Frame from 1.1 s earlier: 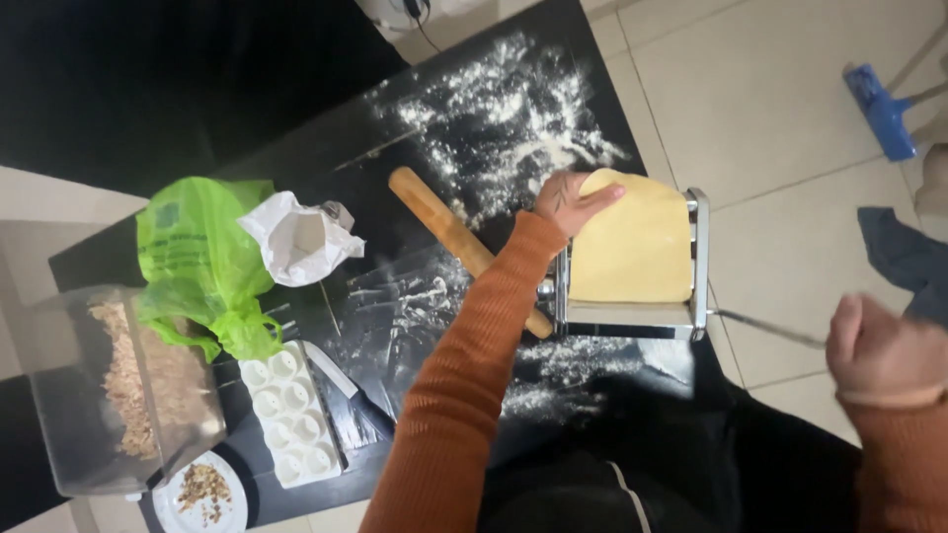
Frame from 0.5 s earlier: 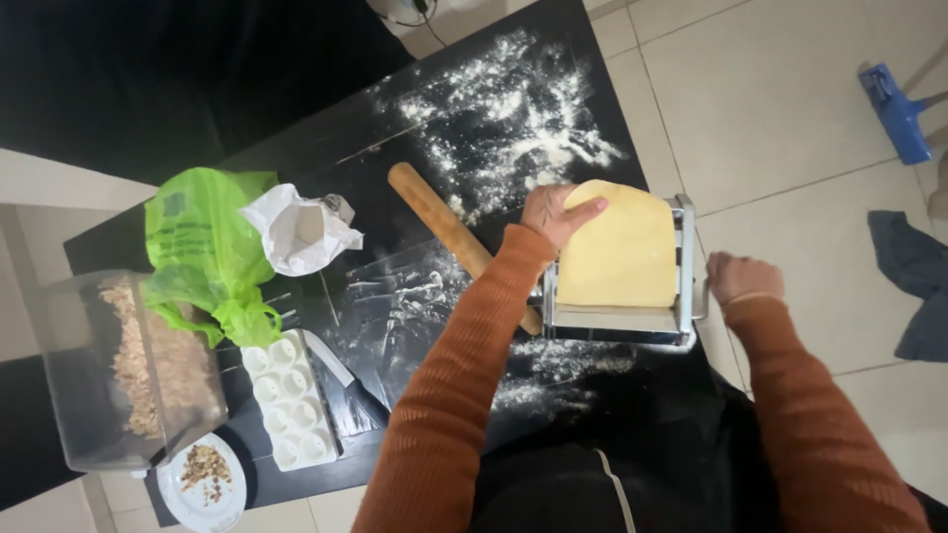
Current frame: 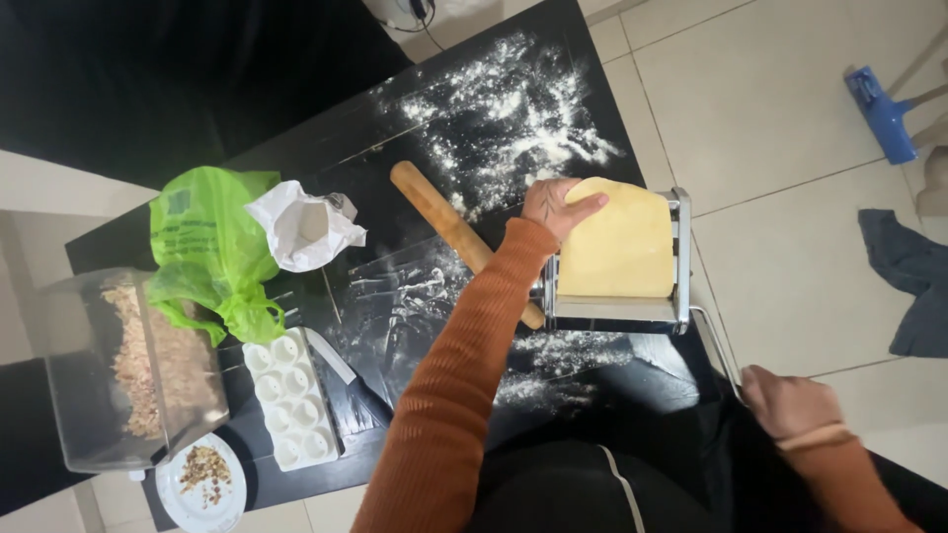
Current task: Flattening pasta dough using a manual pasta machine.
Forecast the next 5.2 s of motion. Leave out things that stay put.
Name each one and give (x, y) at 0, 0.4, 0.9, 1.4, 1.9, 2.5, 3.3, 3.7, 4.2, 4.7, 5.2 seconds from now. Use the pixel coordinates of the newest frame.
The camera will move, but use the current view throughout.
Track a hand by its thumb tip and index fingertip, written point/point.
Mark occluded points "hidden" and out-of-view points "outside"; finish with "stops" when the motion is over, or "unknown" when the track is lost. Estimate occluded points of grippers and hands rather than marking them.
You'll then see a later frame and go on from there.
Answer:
yellow pasta dough sheet: (618, 241) (623, 244) (613, 234) (605, 239) (609, 231) (611, 240) (604, 254) (611, 250) (609, 253) (604, 258) (604, 269)
metal pasta machine crank handle: (721, 355) (759, 325) (717, 243) (690, 290) (723, 330) (750, 279) (686, 294) (708, 327) (745, 295) (695, 243) (694, 324)
left hand: (606, 197)/(589, 202) (603, 208)/(577, 212) (557, 179)/(562, 169) (545, 177)/(546, 183) (548, 169)/(554, 175) (583, 223)/(574, 190) (560, 181)/(551, 193) (567, 178)/(555, 189) (568, 186)/(557, 196) (547, 169)/(547, 187) (543, 173)/(547, 178)
right hand: (745, 375)/(752, 379) (820, 299)/(829, 332) (747, 160)/(754, 181) (692, 276)/(697, 281) (758, 341)/(766, 357) (818, 227)/(812, 254) (693, 269)/(696, 277) (735, 345)/(743, 357) (810, 267)/(813, 299) (706, 179)/(712, 196) (704, 328)/(708, 334)

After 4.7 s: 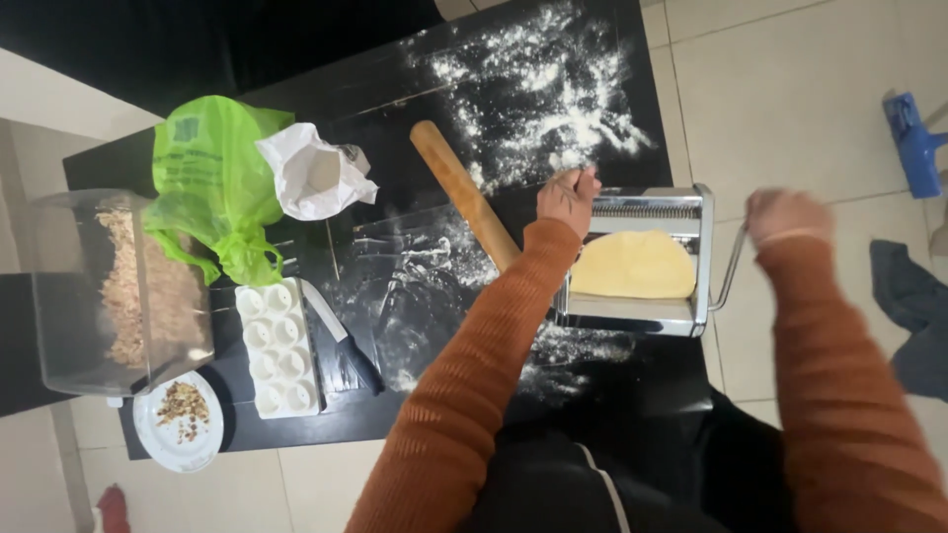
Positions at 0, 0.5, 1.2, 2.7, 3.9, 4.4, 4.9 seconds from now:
yellow pasta dough sheet: (634, 266) (629, 276) (641, 285) (632, 309) (625, 313) (626, 318) (613, 309)
metal pasta machine crank handle: (733, 266) (714, 347) (778, 298) (767, 347) (733, 388) (766, 346) (721, 292)
left hand: (596, 168)/(591, 185) (589, 170)/(592, 176) (597, 176)/(597, 185) (594, 189)/(597, 198) (583, 188)/(589, 194) (587, 190)/(591, 193) (580, 182)/(588, 187)
right hand: (759, 202)/(760, 220) (723, 352)/(725, 359) (855, 241)/(856, 282) (857, 315)/(854, 356) (773, 413)/(778, 430) (852, 312)/(849, 356) (754, 234)/(749, 247)

